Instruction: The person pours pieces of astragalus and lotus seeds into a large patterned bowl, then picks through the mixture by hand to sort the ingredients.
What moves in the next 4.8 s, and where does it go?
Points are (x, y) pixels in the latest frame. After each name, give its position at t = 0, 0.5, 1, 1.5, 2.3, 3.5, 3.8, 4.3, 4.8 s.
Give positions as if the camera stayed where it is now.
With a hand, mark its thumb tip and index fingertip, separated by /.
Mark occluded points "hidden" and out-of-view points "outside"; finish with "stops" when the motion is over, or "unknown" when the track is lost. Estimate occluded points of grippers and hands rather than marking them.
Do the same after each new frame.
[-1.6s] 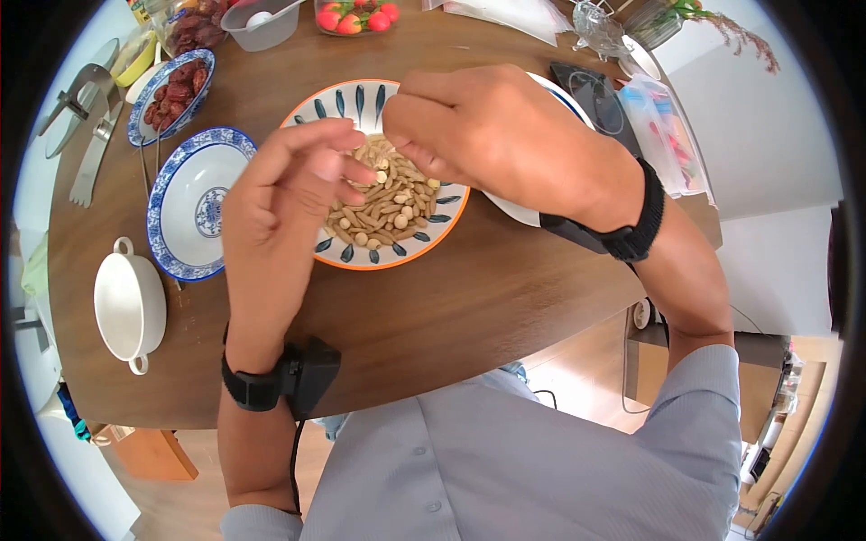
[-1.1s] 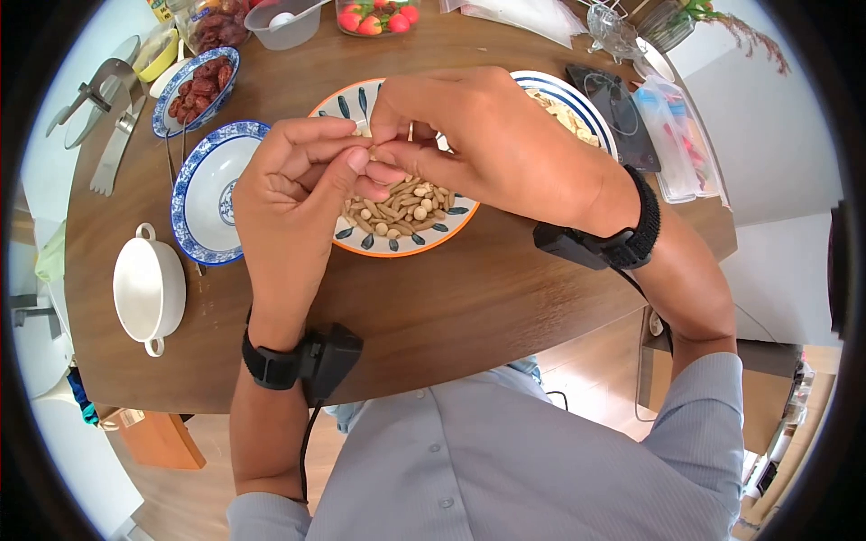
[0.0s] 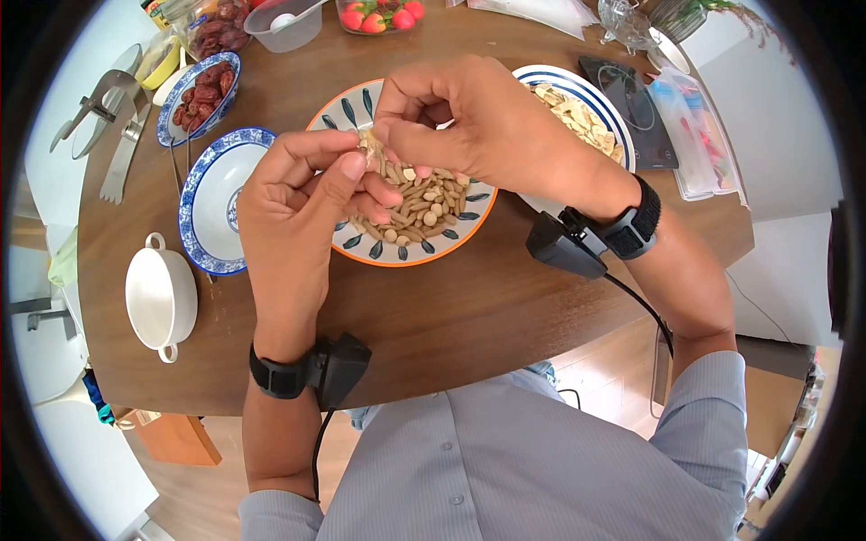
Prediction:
pale astragalus slice: (369, 142) (393, 138) hidden hidden hidden hidden hidden hidden hidden
small bunch of tan root pieces: hidden hidden hidden hidden (422, 137) (319, 160) (233, 187) (252, 191) hidden
left hand: (357, 156)/(357, 134) (364, 160)/(350, 128) (342, 153)/(337, 127) (306, 147)/(328, 123) (282, 138)/(309, 110) (249, 137)/(333, 95) (186, 176)/(236, 132) (175, 200)/(212, 169) (189, 187)/(226, 151)
right hand: (388, 141)/(396, 143) (411, 151)/(411, 131) (581, 120)/(566, 99) (441, 169)/(421, 160) (440, 138)/(417, 131) (402, 75)/(376, 69) (415, 189)/(375, 153) (413, 179)/(380, 163) (398, 169)/(383, 165)

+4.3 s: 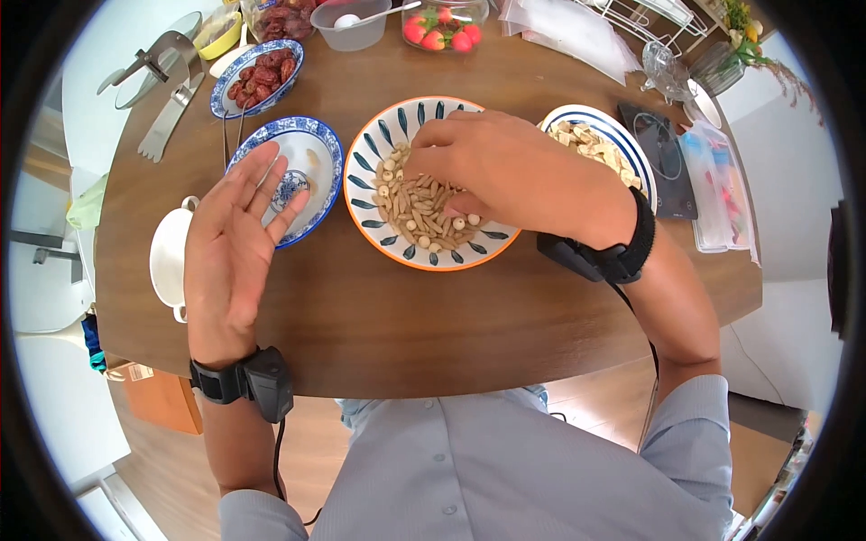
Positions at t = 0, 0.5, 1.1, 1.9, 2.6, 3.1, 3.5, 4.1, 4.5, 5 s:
small bunch of tan root pieces: hidden hidden hidden hidden (453, 185) (448, 145) (401, 179) (399, 182) (290, 179) (290, 183)
left hand: (229, 168)/(267, 148) (248, 159)/(286, 134) (312, 162)/(374, 149) (241, 151)/(315, 122) (228, 158)/(274, 133) (296, 145)/(352, 123) (355, 137)/(415, 119) (341, 143)/(406, 124) (268, 156)/(310, 123) (207, 169)/(238, 142)
right hand: (454, 193)/(427, 173) (441, 182)/(428, 176) (446, 151)/(430, 144) (448, 202)/(424, 190) (457, 176)/(445, 167) (463, 141)/(444, 134) (433, 136)/(398, 134) (415, 118)/(378, 108) (460, 181)/(436, 162) (439, 206)/(424, 198)

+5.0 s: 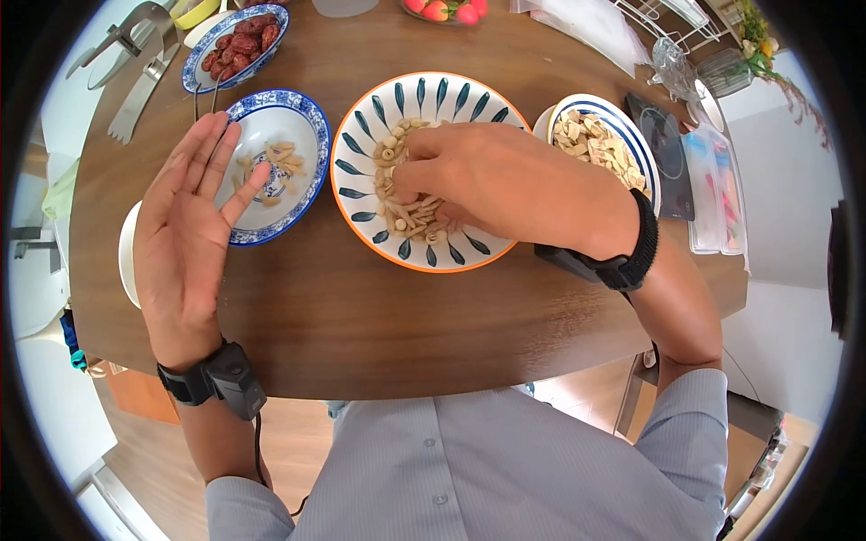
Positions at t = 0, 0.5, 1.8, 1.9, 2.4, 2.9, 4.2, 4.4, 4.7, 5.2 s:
small bunch of tan root pieces: hidden hidden (397, 187) (385, 193) (221, 174) (263, 164) hidden hidden hidden hidden
small bunch of tan root pieces: hidden hidden hidden hidden hidden hidden hidden (465, 105) (447, 130) (476, 92)
left hand: (172, 157)/(209, 120) (198, 161)/(246, 122) (340, 144)/(425, 130) (339, 144)/(423, 129) (190, 153)/(232, 113) (181, 149)/(224, 115) (273, 142)/(322, 102) (322, 142)/(379, 113) (352, 132)/(434, 132) (401, 163)/(435, 130)
right hand: (441, 199)/(423, 188) (437, 203)/(416, 185) (432, 159)/(406, 149) (441, 145)/(411, 134) (437, 197)/(413, 186) (432, 194)/(413, 177) (455, 159)/(446, 146) (464, 129)/(462, 112) (442, 152)/(431, 134) (470, 116)/(454, 103)

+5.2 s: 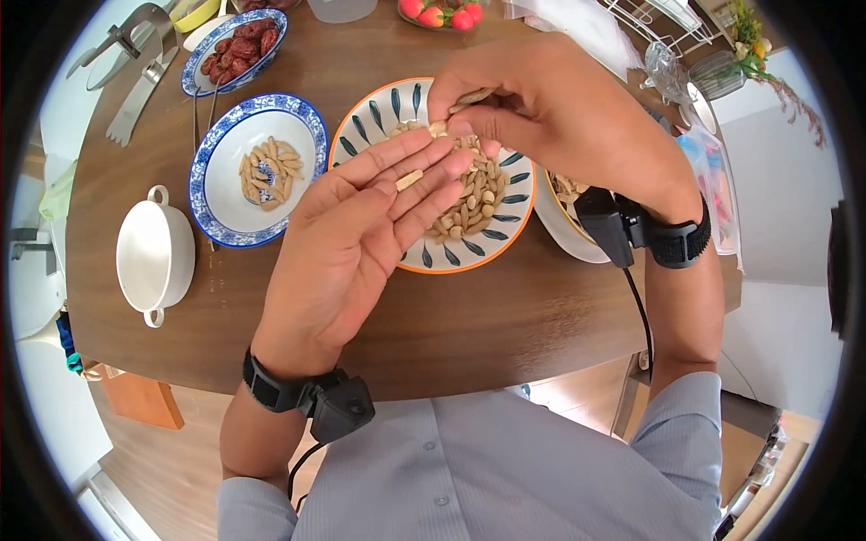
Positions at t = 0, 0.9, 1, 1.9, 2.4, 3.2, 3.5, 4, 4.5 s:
small bunch of tan root pieces: (471, 97) (661, 74) (670, 84) (450, 192) (221, 178) (277, 174) hidden hidden hidden
left hand: (398, 167)/(431, 135) (613, 188)/(619, 167) (618, 192)/(622, 166) (418, 125)/(486, 132) (195, 141)/(257, 99) (172, 144)/(224, 101) (238, 135)/(302, 94) (283, 128)/(344, 99) (304, 99)/(377, 82)
right hand: (465, 121)/(450, 108) (653, 92)/(644, 78) (664, 102)/(656, 89) (504, 159)/(475, 143) (464, 187)/(448, 173) (451, 188)/(450, 176) (458, 186)/(454, 171) (463, 184)/(442, 166) (466, 182)/(446, 169)

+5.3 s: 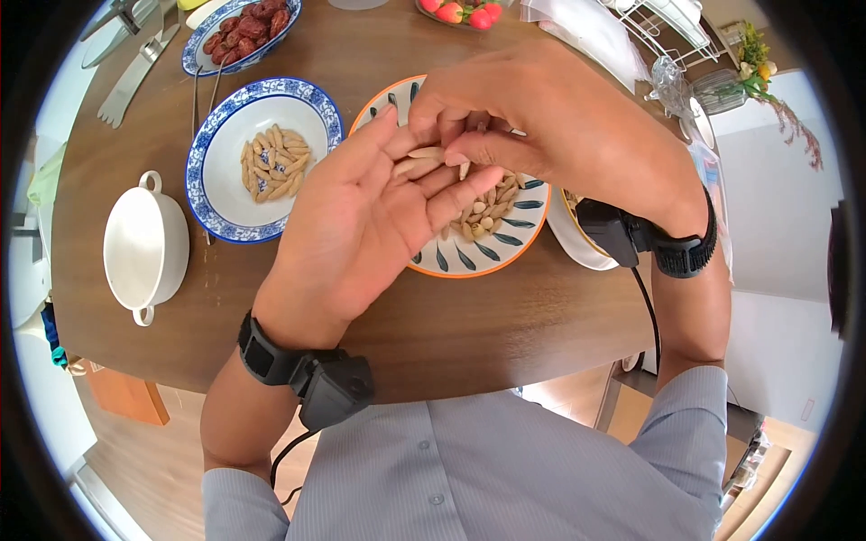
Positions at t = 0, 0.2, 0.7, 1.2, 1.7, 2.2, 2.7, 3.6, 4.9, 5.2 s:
small bunch of tan root pieces: (422, 162) (415, 167) (399, 170) (347, 151) (227, 151) (284, 163) hidden hidden hidden hidden
left hand: (382, 103)/(464, 105) (373, 113)/(449, 105) (341, 118)/(423, 83) (314, 98)/(401, 79) (184, 124)/(237, 93) (199, 120)/(259, 88) (323, 116)/(384, 98) (368, 111)/(417, 96) (298, 115)/(385, 78) (300, 97)/(411, 87)
right hand: (466, 143)/(447, 122) (461, 141)/(436, 115) (423, 123)/(396, 109) (510, 110)/(494, 88) (494, 183)/(461, 141) (484, 166)/(474, 150) (494, 161)/(487, 143) (494, 141)/(489, 131) (374, 124)/(347, 99) (464, 92)/(445, 60)

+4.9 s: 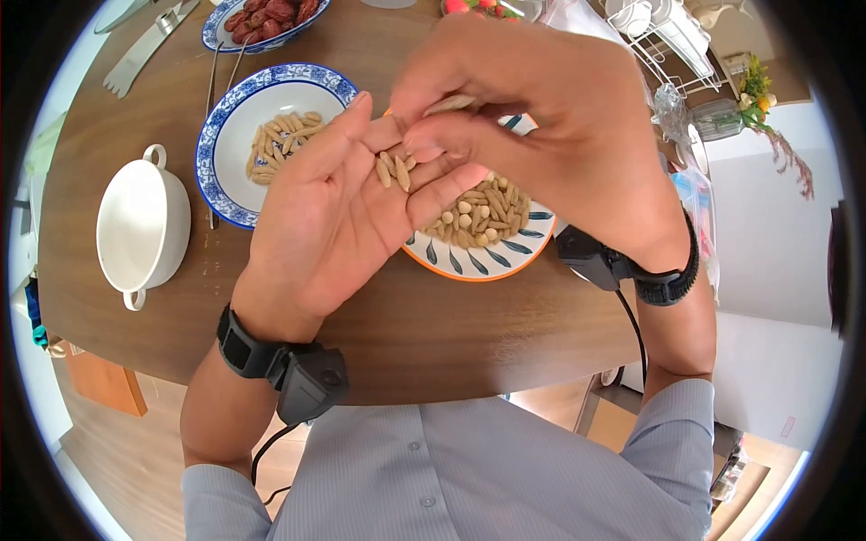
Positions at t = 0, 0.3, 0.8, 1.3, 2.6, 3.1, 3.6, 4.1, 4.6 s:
small bunch of tan root pieces: (395, 168) (392, 156) (258, 142) (302, 147) hidden hidden hidden hidden hidden
pale astragalus slice: hidden hidden hidden hidden (505, 198) (581, 187) hidden hidden hidden
left hand: (342, 101)/(437, 79) (346, 83)/(454, 91) (228, 92)/(290, 73) (225, 94)/(279, 74) unknown
right hand: (431, 121)/(411, 92) (510, 104)/(499, 72) (518, 195)/(505, 182) (506, 206)/(489, 191) (515, 194)/(514, 182) (595, 183)/(601, 175) (548, 185)/(541, 165) (498, 210)/(471, 173) (496, 195)/(479, 182)

